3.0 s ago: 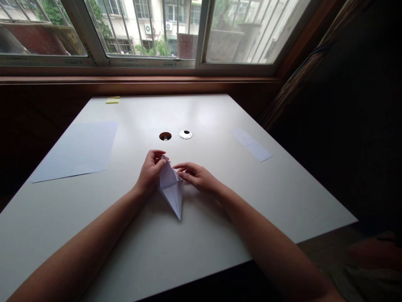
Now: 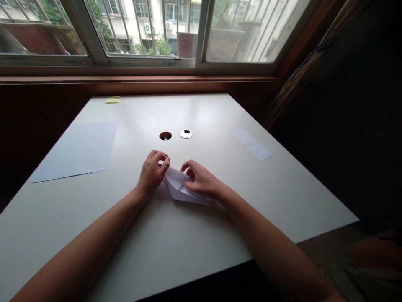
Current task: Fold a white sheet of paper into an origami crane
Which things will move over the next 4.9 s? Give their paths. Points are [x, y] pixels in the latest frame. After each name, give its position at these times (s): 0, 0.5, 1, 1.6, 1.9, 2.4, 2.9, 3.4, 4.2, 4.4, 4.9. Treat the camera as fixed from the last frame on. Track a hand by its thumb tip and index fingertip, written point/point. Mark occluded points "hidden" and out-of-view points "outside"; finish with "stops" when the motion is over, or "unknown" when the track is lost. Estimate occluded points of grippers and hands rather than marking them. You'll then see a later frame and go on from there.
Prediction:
folded white origami paper: [180, 186] [184, 181] [185, 179] [185, 180] [185, 181] [185, 181] [180, 178] [179, 173] [183, 169] stops
left hand: [170, 158]/[169, 162] [181, 187]/[183, 166] [177, 181]/[181, 168] [180, 184]/[184, 177] [181, 186]/[183, 177] [184, 188]/[182, 176] [175, 175]/[176, 159] [174, 170]/[177, 158] [175, 183]/[182, 162] [173, 174]/[174, 172] [173, 172]/[173, 174]
right hand: [188, 184]/[183, 173] [192, 176]/[186, 171] [190, 177]/[183, 171] [188, 177]/[186, 171] [189, 176]/[185, 171] [189, 177]/[183, 176] [189, 175]/[187, 172] [186, 176]/[188, 175] [191, 177]/[187, 169] stops

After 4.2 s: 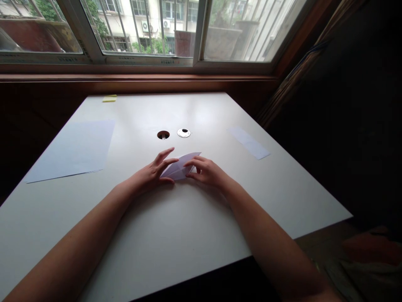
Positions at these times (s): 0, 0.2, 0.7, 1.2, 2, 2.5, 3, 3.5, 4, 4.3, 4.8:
left hand: [173, 181]/[180, 161] [171, 172]/[172, 170] [171, 170]/[170, 172] [170, 168]/[172, 162] [174, 170]/[175, 172] [172, 168]/[174, 169] [175, 170]/[178, 164] [174, 170]/[180, 164] [173, 171]/[183, 168] stops
right hand: [189, 175]/[184, 167] [191, 174]/[187, 170] [189, 174]/[185, 168] [190, 169]/[191, 163] [186, 164]/[189, 152] [185, 170]/[183, 167] [183, 168]/[180, 168] [184, 167]/[181, 166] [186, 171]/[179, 167] [186, 172]/[179, 169] [185, 172]/[180, 171]

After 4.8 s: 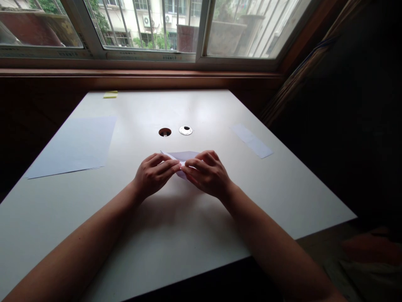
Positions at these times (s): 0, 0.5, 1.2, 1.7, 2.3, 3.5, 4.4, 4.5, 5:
folded white origami paper: [182, 164] [183, 165] [183, 162] [178, 153] [178, 151] [183, 169] stops
left hand: [175, 168]/[184, 167] [172, 169]/[182, 167] [176, 176]/[179, 176] [175, 179]/[185, 176] [169, 161]/[170, 149] [172, 165]/[176, 158] [175, 164]/[176, 148] [175, 164]/[175, 148] [176, 167]/[176, 149]
right hand: [188, 170]/[182, 169] [191, 168]/[188, 165] [193, 166]/[190, 168] [196, 167]/[191, 169] [195, 160]/[193, 156] [194, 170]/[187, 167] [192, 165]/[189, 162] [192, 165]/[188, 157] [189, 167]/[184, 158]

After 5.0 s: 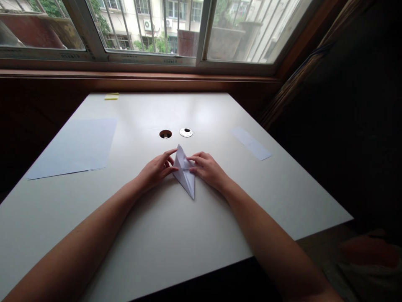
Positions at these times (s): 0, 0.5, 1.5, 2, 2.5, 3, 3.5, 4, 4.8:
left hand: [178, 168]/[178, 150] [180, 174]/[171, 167] [180, 173]/[181, 161] [178, 168]/[175, 161] [175, 173]/[176, 167] [173, 165]/[170, 150] [175, 167]/[177, 159] [178, 169]/[171, 149] [179, 172]/[172, 143]
right hand: [191, 169]/[186, 159] [190, 170]/[184, 164] [192, 167]/[191, 166] [192, 174]/[187, 169] [196, 168]/[191, 164] [193, 167]/[192, 167] [191, 169]/[188, 161] [188, 171]/[185, 160] [192, 163]/[193, 164]

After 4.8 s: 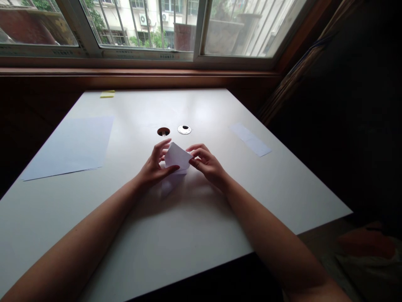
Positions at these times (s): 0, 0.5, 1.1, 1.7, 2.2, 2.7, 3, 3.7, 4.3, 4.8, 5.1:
folded white origami paper: [177, 163] [175, 167] [174, 169] [175, 170] [181, 167] [181, 170] [182, 170] [181, 171] [180, 169] stops
left hand: [178, 170]/[170, 140] [176, 161]/[173, 161] [179, 165]/[177, 163] [176, 162]/[172, 163] [172, 162]/[168, 154] [172, 161]/[176, 144] [172, 161]/[169, 157] [175, 162]/[177, 155] [176, 164]/[176, 162] [177, 165]/[179, 161] [178, 165]/[180, 163]
right hand: [190, 160]/[191, 161] [190, 159]/[192, 153] [186, 163]/[184, 163] [186, 163]/[183, 164] [189, 162]/[181, 153] [189, 161]/[182, 150] [188, 161]/[182, 149] [186, 164]/[180, 153] [186, 165]/[181, 155] stops

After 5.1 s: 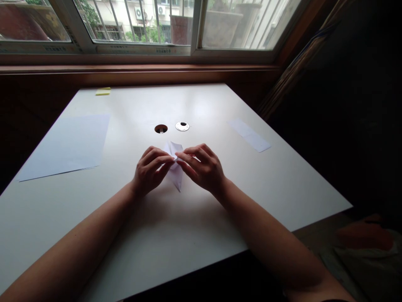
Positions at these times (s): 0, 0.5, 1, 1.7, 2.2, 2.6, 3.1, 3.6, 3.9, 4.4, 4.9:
folded white origami paper: [175, 164] [175, 164] [175, 165] [179, 165] [181, 166] [182, 168] [182, 167] [183, 166] [182, 168] [180, 169] [179, 169]
left hand: [174, 163]/[176, 160] [174, 163]/[177, 159] [174, 164]/[176, 159] [175, 166]/[177, 161] [175, 166]/[177, 163] [168, 160]/[167, 158] [175, 164]/[170, 155] [172, 163]/[170, 158] [172, 160]/[169, 154] [176, 164]/[176, 157] [176, 164]/[175, 160]
right hand: [182, 164]/[176, 155] [182, 164]/[176, 155] [181, 165]/[175, 157] [181, 165]/[174, 159] [182, 165]/[174, 158] [188, 157]/[184, 151] [184, 162]/[178, 156] [186, 159]/[182, 152] [188, 157]/[185, 152] [186, 160]/[179, 157] [183, 162]/[179, 159]

